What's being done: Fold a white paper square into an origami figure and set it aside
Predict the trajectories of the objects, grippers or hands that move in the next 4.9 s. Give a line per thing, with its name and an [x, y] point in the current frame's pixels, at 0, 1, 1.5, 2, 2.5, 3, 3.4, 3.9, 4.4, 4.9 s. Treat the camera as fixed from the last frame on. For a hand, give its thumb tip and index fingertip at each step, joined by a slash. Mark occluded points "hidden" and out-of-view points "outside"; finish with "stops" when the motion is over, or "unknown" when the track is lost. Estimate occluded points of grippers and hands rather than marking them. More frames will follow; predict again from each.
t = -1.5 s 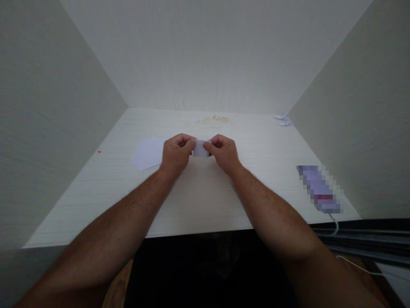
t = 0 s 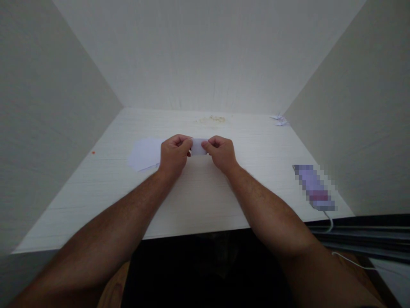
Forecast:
folded white paper square: [199, 147] [195, 147] [196, 147] [196, 160] [197, 156] [196, 156] [199, 150] [202, 156] stops
left hand: [192, 141]/[193, 143] [187, 142]/[190, 143] [189, 141]/[190, 145] [200, 149]/[198, 151] [197, 146]/[195, 149] [198, 145]/[196, 147] [199, 145]/[196, 148] [202, 150]/[201, 151] [202, 148]/[199, 152] [199, 147]/[197, 151]
right hand: [201, 142]/[206, 149] [200, 148]/[203, 157] [201, 144]/[206, 151] [198, 152]/[205, 159] [197, 150]/[204, 160] [198, 152]/[204, 158] [202, 147]/[207, 153] stops

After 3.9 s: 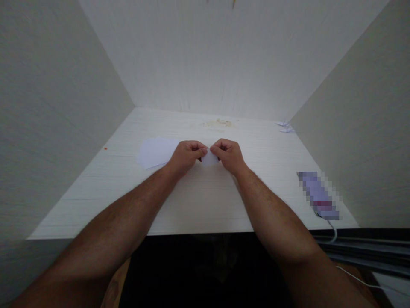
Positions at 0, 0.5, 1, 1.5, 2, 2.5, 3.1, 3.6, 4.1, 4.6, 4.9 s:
folded white paper square: [209, 157] [208, 158] [206, 157] [206, 149] [205, 147] [205, 146] [208, 157] [207, 159] [202, 160] stops
left hand: [209, 151]/[208, 152] [209, 150]/[205, 153] [207, 148]/[204, 152] [203, 144]/[201, 148] [203, 142]/[204, 143] [202, 141]/[203, 142] [205, 152]/[205, 151] [205, 153]/[203, 154] stops
right hand: [211, 147]/[214, 153] [210, 147]/[213, 153] [209, 147]/[214, 155] [211, 144]/[215, 147] [204, 153]/[206, 144] [203, 154]/[206, 142] [211, 146]/[214, 153] [211, 148]/[213, 154] [210, 154]/[204, 152] [213, 156]/[205, 154] [213, 156]/[205, 154]

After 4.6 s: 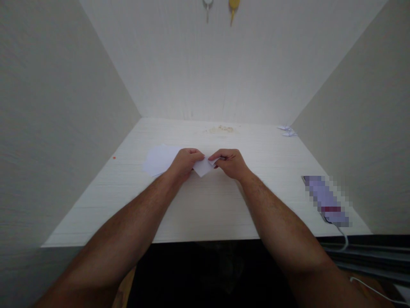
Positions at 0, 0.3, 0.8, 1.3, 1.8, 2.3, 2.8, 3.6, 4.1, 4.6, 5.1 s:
left hand: [205, 158]/[203, 160] [206, 157]/[204, 159] [208, 158]/[205, 160] [208, 157]/[205, 160] [211, 162]/[207, 163] [210, 162]/[206, 163] [211, 164]/[208, 164] [210, 165]/[207, 166] [213, 166]/[208, 168] stops

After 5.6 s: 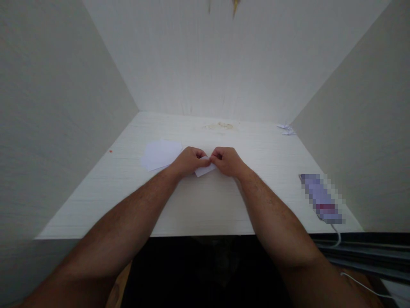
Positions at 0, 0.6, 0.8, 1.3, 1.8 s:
folded white paper square: [204, 169] [202, 158] [203, 160] [204, 155] [213, 154]
left hand: [211, 162]/[206, 164] [206, 155]/[202, 156] [207, 157]/[203, 157] [205, 153]/[209, 145] [210, 155]/[206, 154]
right hand: [210, 158]/[212, 161] [217, 149]/[223, 156] [214, 150]/[217, 156] [215, 151]/[219, 156] [210, 152]/[212, 154]

